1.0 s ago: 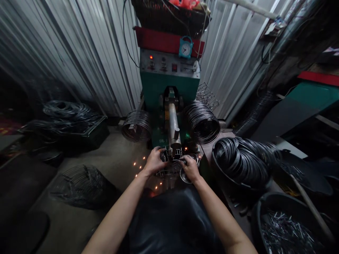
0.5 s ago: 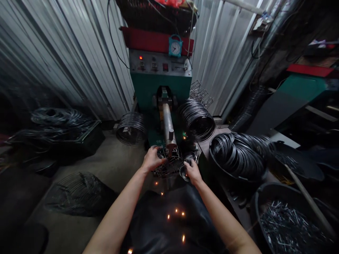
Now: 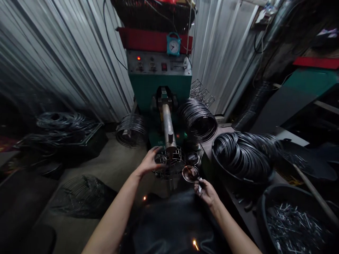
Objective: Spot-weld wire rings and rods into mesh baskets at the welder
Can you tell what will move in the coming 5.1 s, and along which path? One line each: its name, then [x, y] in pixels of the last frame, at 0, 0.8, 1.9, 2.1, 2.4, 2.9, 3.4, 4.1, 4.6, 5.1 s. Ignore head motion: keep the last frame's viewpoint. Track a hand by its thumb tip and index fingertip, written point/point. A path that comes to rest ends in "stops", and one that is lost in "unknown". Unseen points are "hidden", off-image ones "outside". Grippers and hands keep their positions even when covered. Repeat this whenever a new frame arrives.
wire mesh basket with rings: [169, 164] [169, 180] [175, 185] [174, 185] [174, 183] [171, 175] [171, 174] [172, 172] [172, 172] [172, 168]
short metal rods: [200, 186] [206, 188] [181, 187] [180, 187] [176, 184] [174, 176] [173, 169] hidden hidden [194, 186]
left hand: [165, 167]/[161, 149] [157, 189]/[149, 171] [171, 194]/[170, 182] [169, 194]/[170, 186] [168, 191]/[169, 184] [165, 183]/[167, 176] [167, 175]/[167, 167] [166, 171]/[166, 159] [168, 168]/[165, 158] [167, 167]/[164, 155]
right hand: [198, 180]/[200, 180] [200, 188]/[199, 186] [181, 195]/[174, 190] [180, 196]/[173, 191] [178, 192]/[172, 189] [178, 183]/[170, 180] [174, 174]/[171, 172] [176, 169]/[170, 167] [176, 167]/[170, 164] [192, 181]/[193, 181]

